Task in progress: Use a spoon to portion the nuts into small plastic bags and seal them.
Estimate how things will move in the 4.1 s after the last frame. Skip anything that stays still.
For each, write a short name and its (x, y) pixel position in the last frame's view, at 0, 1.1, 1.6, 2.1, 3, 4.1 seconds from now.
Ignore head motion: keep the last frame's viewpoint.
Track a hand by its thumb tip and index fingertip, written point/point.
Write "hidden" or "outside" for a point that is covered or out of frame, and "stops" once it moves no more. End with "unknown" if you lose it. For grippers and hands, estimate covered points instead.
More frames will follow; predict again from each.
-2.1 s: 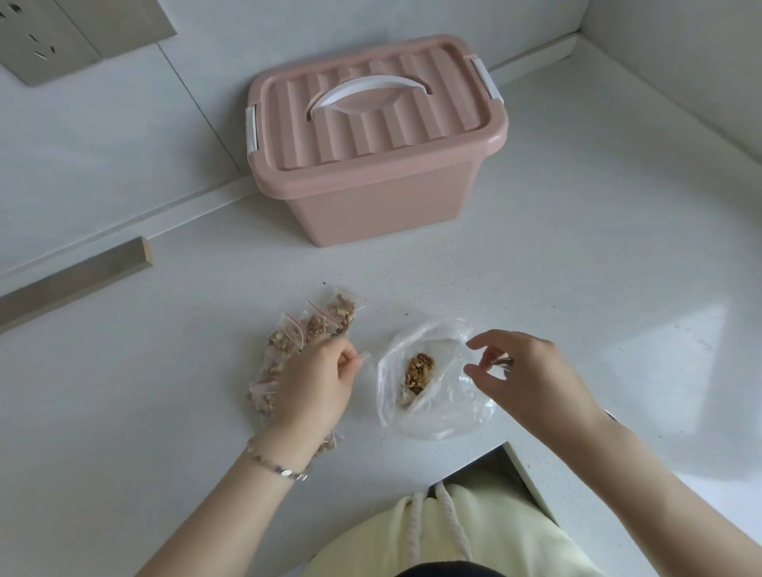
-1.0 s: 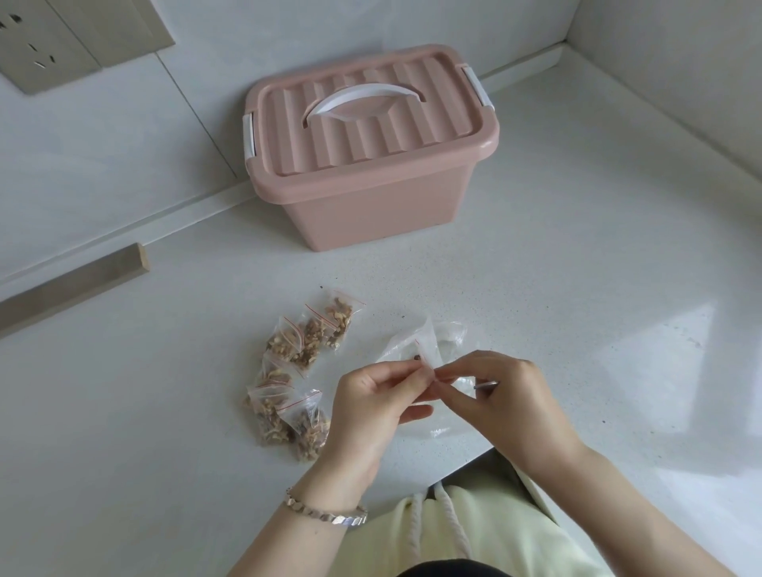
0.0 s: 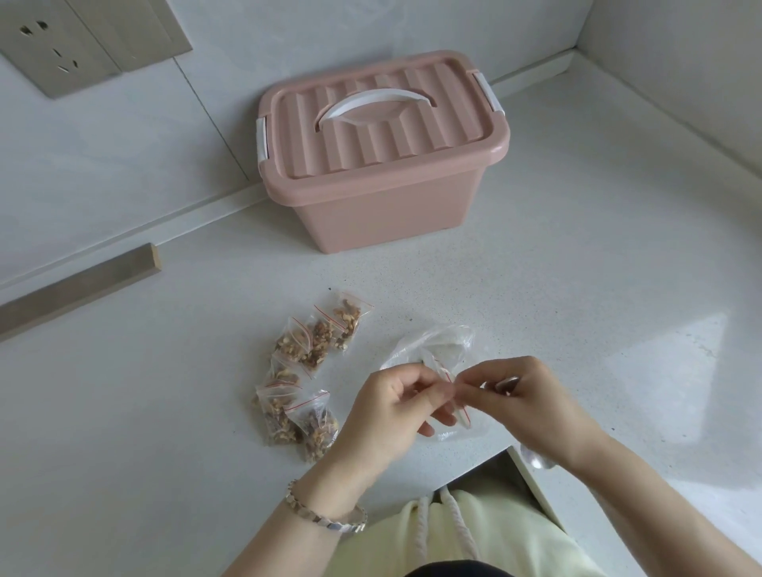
metal spoon: (508, 388) (487, 378) (482, 377) (522, 357) (483, 378) (471, 380)
small zip bag with red seal: (446, 387) (431, 382) (434, 382) (399, 383) (411, 386) (405, 382)
left hand: (450, 385)/(458, 400) (466, 396)/(439, 346) (462, 402)/(428, 334) (434, 380)/(405, 366) (441, 390)/(428, 389) (436, 376)/(410, 363)
right hand: (445, 383)/(444, 399) (445, 379)/(451, 388) (446, 380)/(452, 390) (478, 322)/(473, 368) (508, 372)/(490, 381) (510, 380)/(478, 393)

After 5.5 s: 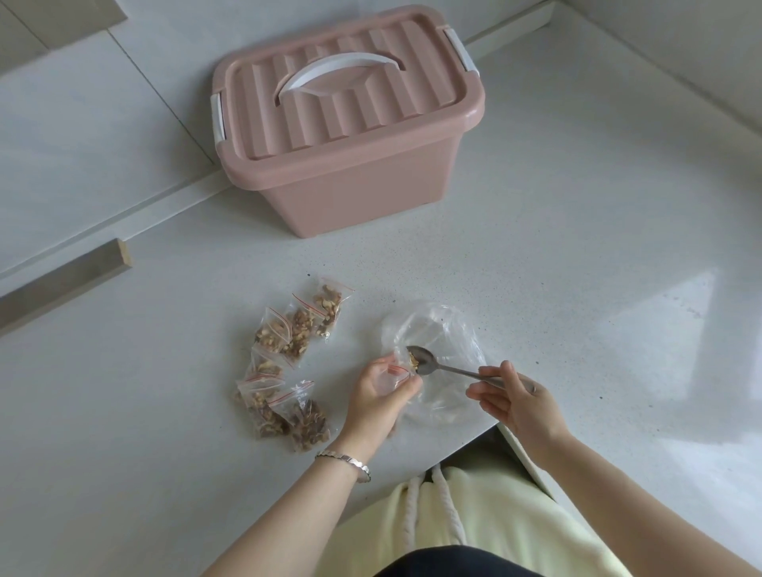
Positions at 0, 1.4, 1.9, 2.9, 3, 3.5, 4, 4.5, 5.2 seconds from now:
metal spoon: (469, 374) (473, 357) (473, 359) (474, 377) (474, 378) (467, 377) (461, 383) (464, 377) (491, 362)
small zip bag with red seal: (392, 379) (336, 362) (331, 378) (319, 380) stops
left hand: (426, 378)/(408, 367) (369, 366)/(344, 336) (346, 385)/(337, 340) (407, 363)/(401, 344) (401, 363)/(394, 343) (397, 366)/(393, 342) (389, 369)/(397, 345) (400, 367)/(401, 345) (376, 365)/(373, 335)
right hand: (502, 363)/(476, 374) (517, 354)/(483, 361) (514, 353)/(483, 362) (500, 366)/(481, 382) (500, 366)/(480, 382) (488, 369)/(469, 380) (482, 370)/(464, 383) (494, 364)/(471, 377) (546, 349)/(509, 365)

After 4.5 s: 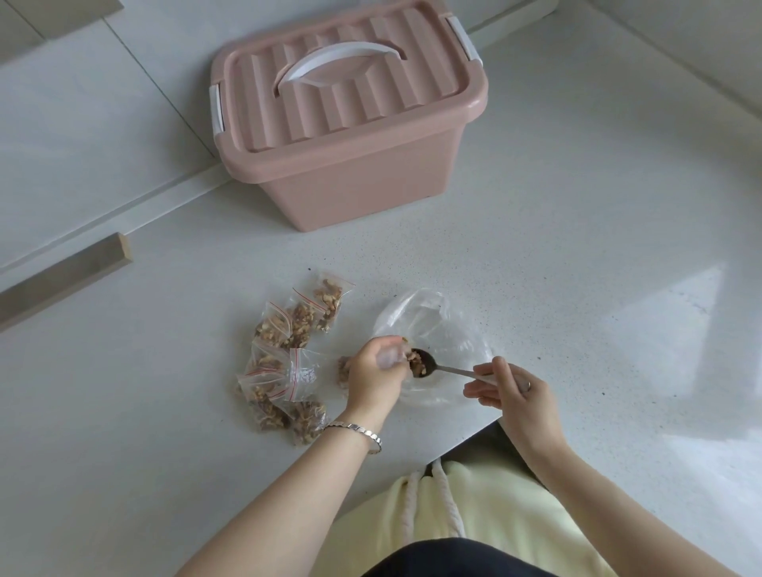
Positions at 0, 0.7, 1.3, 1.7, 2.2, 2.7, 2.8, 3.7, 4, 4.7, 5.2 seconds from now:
metal spoon: (464, 372) (492, 357) (460, 359) (465, 359) (425, 364) (442, 361) (467, 357) (477, 355) (488, 355) (474, 352) (489, 345)
small zip bag with red seal: (319, 374) (319, 374) (315, 377) (340, 378) (340, 392) (322, 388) (317, 389) (316, 380) stops
left hand: (400, 362)/(402, 340) (376, 360)/(373, 329) (327, 392)/(322, 390) (361, 394)/(360, 373) (371, 395)/(358, 390) (336, 400)/(321, 388) (323, 406)/(307, 376) (402, 331)/(408, 332) (389, 336)/(393, 338) (411, 332)/(407, 331) (390, 344)/(403, 325)
right hand: (495, 359)/(471, 372) (548, 344)/(510, 361) (513, 337)/(479, 360) (521, 333)/(485, 358) (451, 330)/(428, 361) (477, 338)/(450, 364) (504, 330)/(474, 354) (518, 344)/(490, 356) (541, 347)/(509, 359) (515, 340)/(485, 353) (537, 336)/(504, 349)

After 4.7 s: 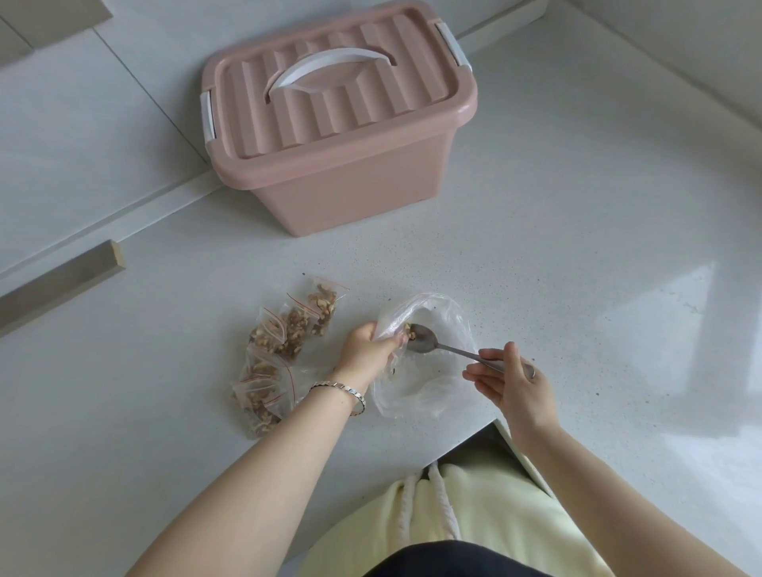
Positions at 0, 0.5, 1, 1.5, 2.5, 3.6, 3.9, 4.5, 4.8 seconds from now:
metal spoon: (468, 355) (484, 349) (469, 348) (476, 377) (472, 374) (454, 367) (459, 371) (471, 371) (498, 352)
large clear plastic bag: (424, 356) (426, 354) (428, 357) (426, 352) (416, 350) (415, 347) (415, 348) (417, 347) (427, 326)
left hand: (406, 335)/(402, 335) (385, 348)/(398, 329) (393, 350)/(402, 327) (393, 366)/(378, 375) (387, 350)/(383, 360) (390, 358)/(386, 360) (390, 348)/(385, 352) (386, 351)/(383, 355) (397, 338)/(396, 337)
right hand: (509, 342)/(479, 355) (530, 338)/(498, 351) (511, 338)/(482, 350) (527, 355)/(493, 379) (522, 355)/(488, 374) (491, 346)/(463, 366) (505, 351)/(474, 371) (518, 348)/(487, 368) (556, 339)/(515, 354)

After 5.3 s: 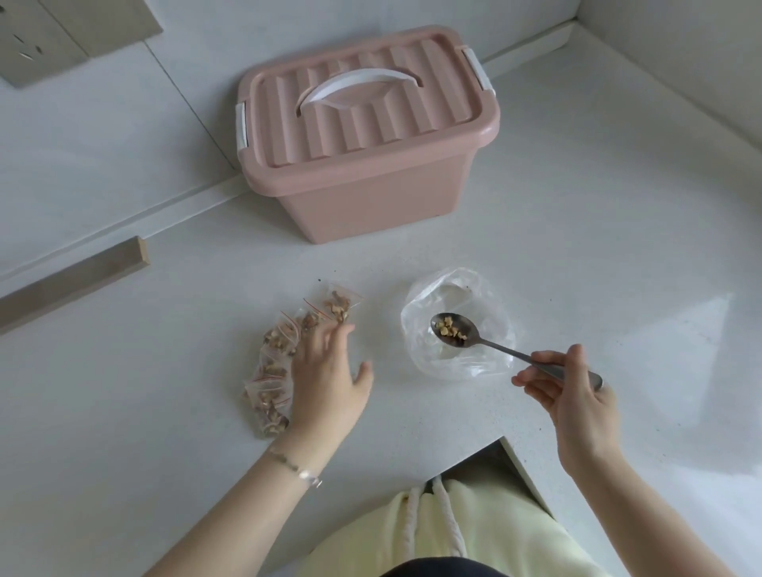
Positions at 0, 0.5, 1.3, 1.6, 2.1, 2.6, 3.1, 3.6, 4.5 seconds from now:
metal spoon: (512, 352) (457, 369) (449, 384) (399, 406) (492, 363) (455, 358) stops
small zip bag with red seal: (326, 391) (331, 387) (367, 393) (372, 391) (366, 392) (368, 374) (418, 379) (433, 379) (451, 392)
left hand: (369, 361)/(352, 327) (345, 430)/(340, 419) (398, 405)/(375, 377) (405, 398)/(374, 352) (395, 405)/(375, 390) (379, 380)/(371, 380) (433, 369)/(400, 313) (423, 368)/(431, 372) (424, 365)/(428, 370)
right hand: (576, 343)/(531, 356) (533, 343)/(493, 365) (532, 343)/(490, 373) (449, 389)/(433, 410) (552, 351)/(528, 359) (487, 385)/(488, 388) (417, 382)/(423, 399) (440, 371)/(438, 371) (479, 367)/(466, 375)

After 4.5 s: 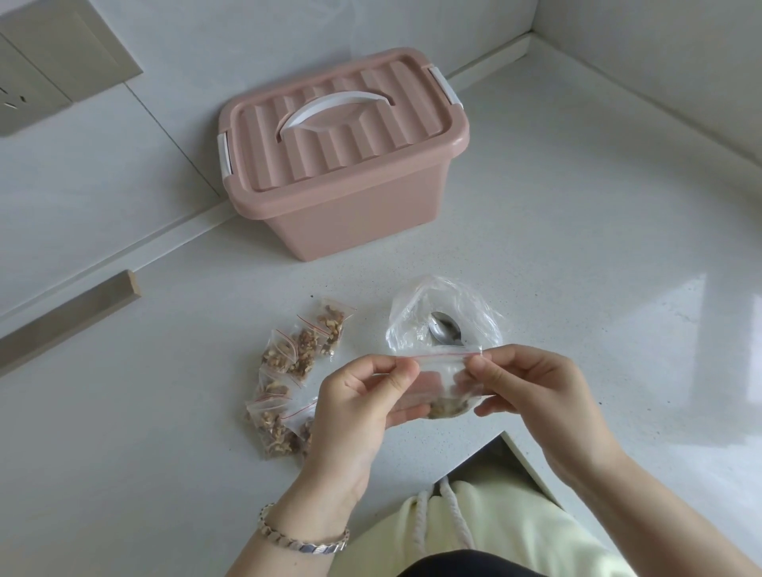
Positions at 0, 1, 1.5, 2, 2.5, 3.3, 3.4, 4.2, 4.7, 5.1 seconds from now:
small zip bag with red seal: (443, 382) (439, 409) (395, 422) (367, 406) (360, 379) stops
small zip bag of nuts: (273, 428) (273, 428) (273, 428) (275, 424) (248, 409) (414, 418) (414, 420) (419, 433) (413, 434) (421, 433)
left hand: (420, 366)/(424, 370) (440, 384)/(446, 385) (399, 405)/(396, 408) (278, 415)/(259, 387) (252, 406)/(246, 409) (415, 385)/(414, 373) (425, 395)/(414, 379) (418, 407)/(412, 397) (421, 409)/(418, 398) (428, 408)/(432, 399)
right hand: (471, 362)/(460, 371) (439, 381)/(439, 389) (431, 394)/(427, 403) (396, 377)/(392, 372) (406, 397)/(391, 381) (399, 398)/(405, 386) (412, 407)/(406, 395) (432, 403)/(427, 402) (423, 404)/(426, 414) (427, 406)/(426, 412)

